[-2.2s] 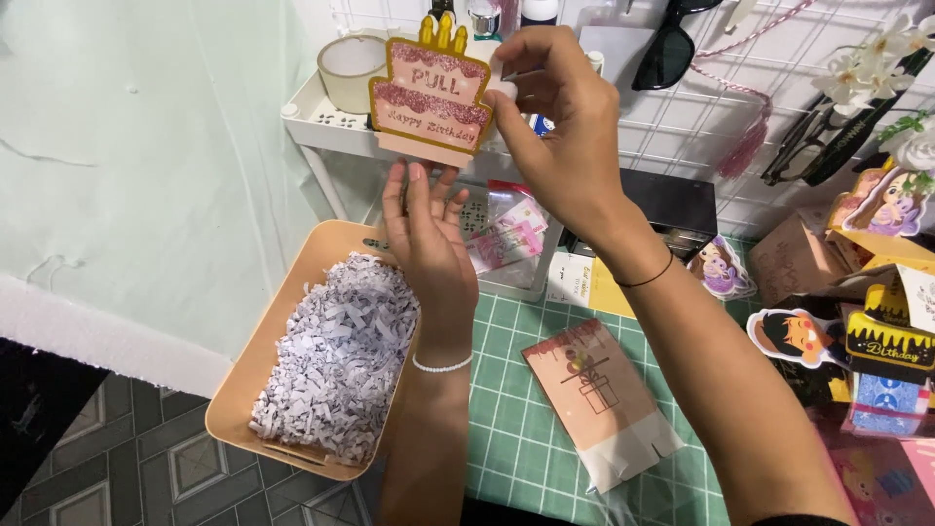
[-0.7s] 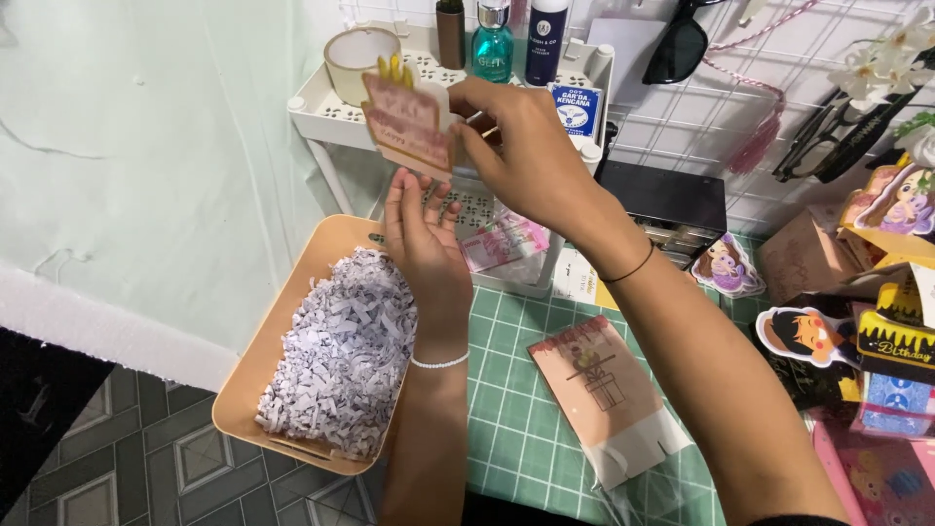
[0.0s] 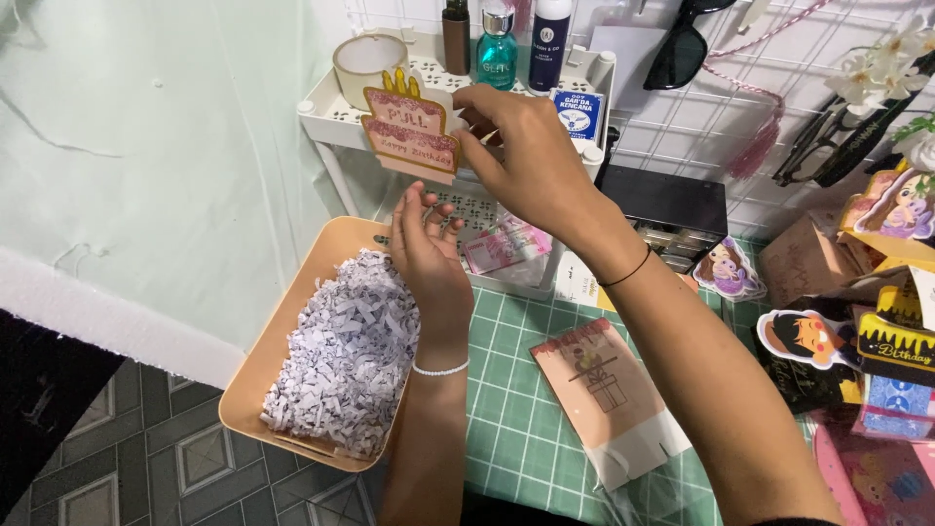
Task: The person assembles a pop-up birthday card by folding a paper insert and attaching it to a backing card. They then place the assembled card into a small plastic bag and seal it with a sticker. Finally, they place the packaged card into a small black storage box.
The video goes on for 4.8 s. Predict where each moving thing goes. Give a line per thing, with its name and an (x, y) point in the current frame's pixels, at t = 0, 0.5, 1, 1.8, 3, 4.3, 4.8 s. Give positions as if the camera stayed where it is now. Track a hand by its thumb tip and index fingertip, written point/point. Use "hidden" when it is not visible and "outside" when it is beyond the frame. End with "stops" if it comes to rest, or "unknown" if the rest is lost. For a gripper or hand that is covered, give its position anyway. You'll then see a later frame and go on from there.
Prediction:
left hand: (410, 197)/(419, 186) (491, 223)/(492, 209) (509, 173)/(439, 147) (479, 131)/(345, 65) (474, 130)/(362, 62) (445, 166)/(380, 152) (521, 214)/(518, 178)
right hand: (459, 133)/(453, 107) (573, 96)/(567, 72) (632, 139)/(621, 129) (435, 94)/(411, 111) (469, 120)/(458, 104) (522, 56)/(513, 46) (565, 141)/(554, 137)

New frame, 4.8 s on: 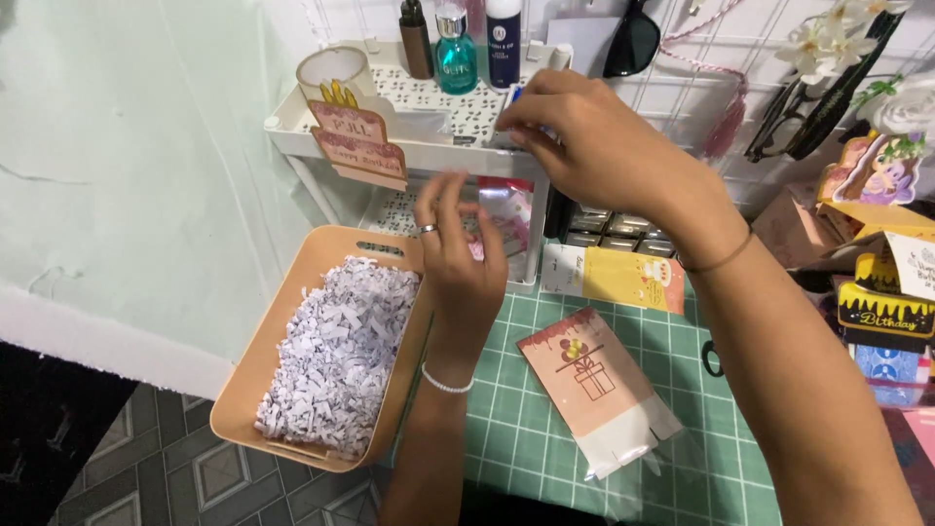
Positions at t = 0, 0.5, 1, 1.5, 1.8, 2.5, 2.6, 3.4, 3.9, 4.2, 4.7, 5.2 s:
piece of clear tape: (500, 143) (483, 157) (491, 165) (485, 222) (489, 211) (500, 157) (502, 156) (513, 141) (513, 141) (516, 135) (522, 128) (503, 143)
left hand: (477, 211)/(469, 176) (483, 208)/(468, 171) (498, 223)/(502, 214) (478, 228)/(472, 216) (468, 212)/(468, 192) (486, 193)/(478, 150) (485, 192)/(480, 152) (479, 189)/(478, 148) (475, 187)/(477, 147) (478, 187)/(476, 148) (510, 181)/(482, 147) (517, 174)/(485, 147)
right hand: (511, 136)/(503, 133) (492, 148)/(496, 160) (512, 145)/(495, 146) (505, 229)/(503, 232) (511, 218)/(510, 220) (534, 163)/(559, 191) (546, 160)/(561, 186) (555, 133)/(554, 151) (553, 123)/(558, 145) (560, 103)/(560, 120) (550, 91)/(552, 103) (521, 197)/(512, 80)

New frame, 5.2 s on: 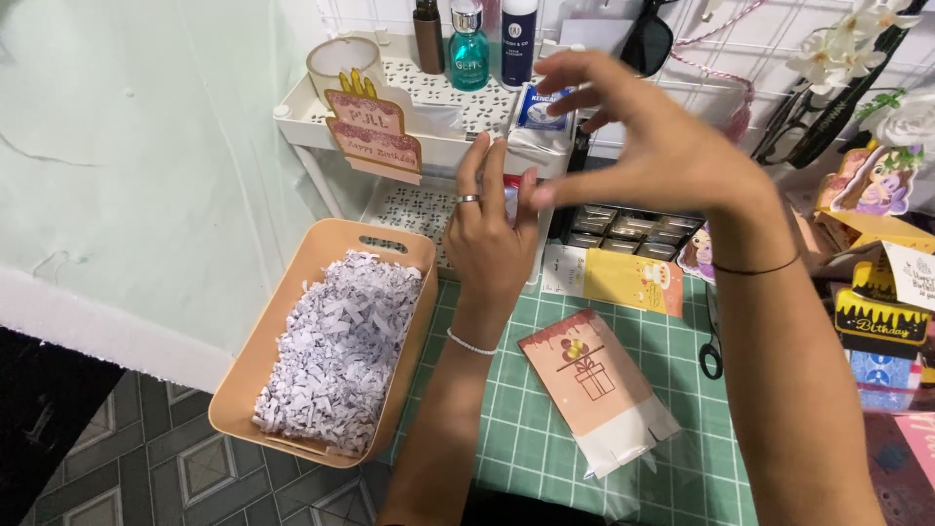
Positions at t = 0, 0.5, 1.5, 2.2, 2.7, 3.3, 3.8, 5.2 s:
piece of clear tape: (523, 140) (513, 146) (507, 143) (652, 62) (647, 239) (618, 262) (624, 277) (625, 289)
left hand: (533, 173)/(502, 144) (513, 175)/(499, 143) (501, 176)/(498, 144) (507, 181)/(502, 145) (656, 284)/(627, 234) (604, 254)/(598, 241) (609, 276)/(615, 269) (611, 290)/(618, 276)
right hand: (543, 195)/(537, 78) (520, 146)/(526, 139) (530, 119)/(559, 127) (671, 44)/(670, 52) (675, 214)/(654, 208) (649, 261)/(644, 243) (636, 292)/(632, 281) (636, 296)/(632, 285)

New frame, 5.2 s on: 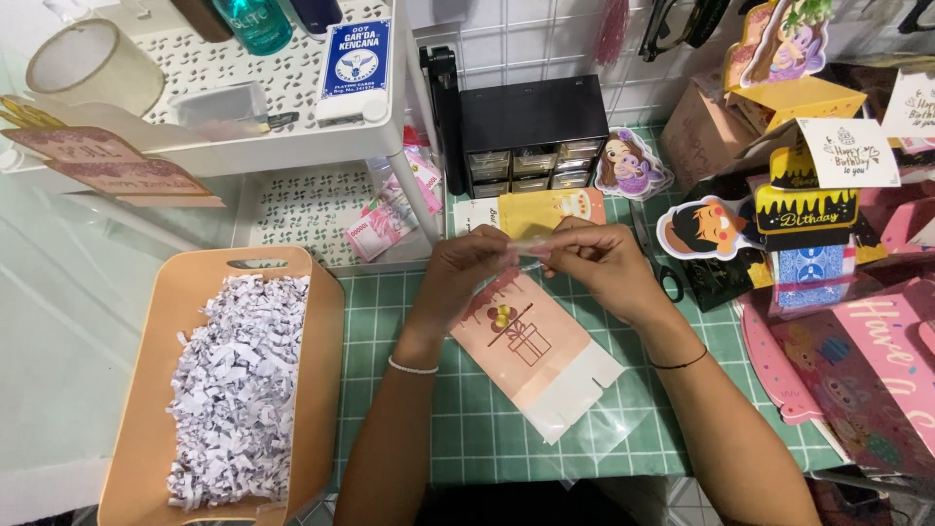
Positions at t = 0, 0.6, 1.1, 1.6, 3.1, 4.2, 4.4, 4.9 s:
left hand: (513, 257)/(517, 239) (488, 245)/(505, 216) (522, 256)/(522, 250) (509, 245)/(510, 236) (507, 244)/(505, 237) (512, 245)/(513, 242) stops
right hand: (540, 258)/(533, 247) (549, 256)/(537, 258) (551, 258)/(525, 262) (559, 262)/(536, 228) (548, 243)/(540, 239) (539, 239)/(532, 231) (540, 243)/(529, 237) (546, 242)/(547, 251)

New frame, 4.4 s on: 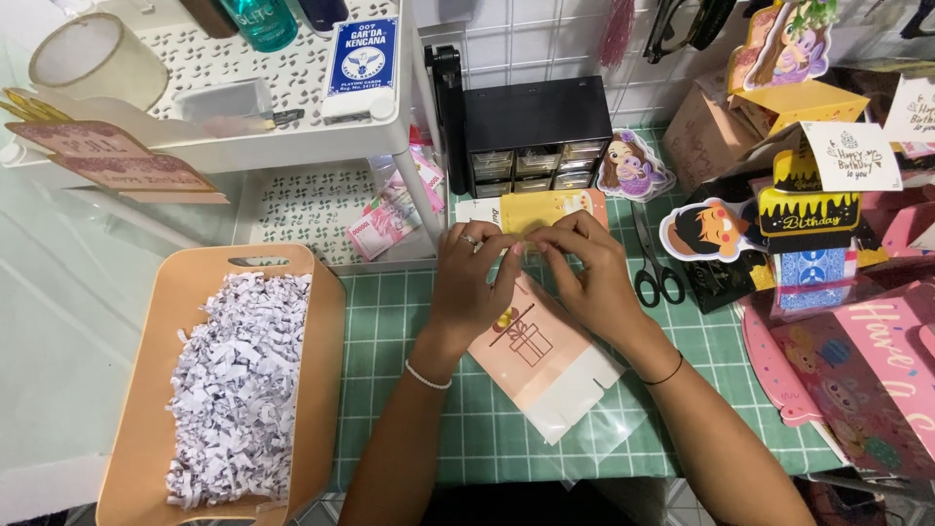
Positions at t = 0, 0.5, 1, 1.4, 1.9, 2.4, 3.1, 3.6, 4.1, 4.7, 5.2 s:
piece of clear tape: (526, 244) (532, 249) (529, 251) (536, 270) (531, 263) (517, 265) (525, 269) (524, 257) (539, 253) (534, 266) (534, 270)
left hand: (518, 248)/(517, 243) (517, 247)/(521, 240) (517, 245)/(516, 236) (523, 263)/(526, 253) (523, 253)/(524, 241) (516, 274)/(526, 248) (519, 257)/(517, 248) (506, 254)/(504, 236) (508, 240)/(507, 225) (523, 260)/(526, 251) (520, 263)/(525, 251)
right hand: (544, 243)/(533, 237) (550, 242)/(550, 251) (534, 238)/(538, 224) (541, 258)/(536, 222) (539, 252)/(534, 241) (539, 264)/(532, 252) (539, 259)/(530, 255) (553, 246)/(536, 232) (553, 232)/(550, 226) (551, 261)/(539, 246) (544, 264)/(535, 249)

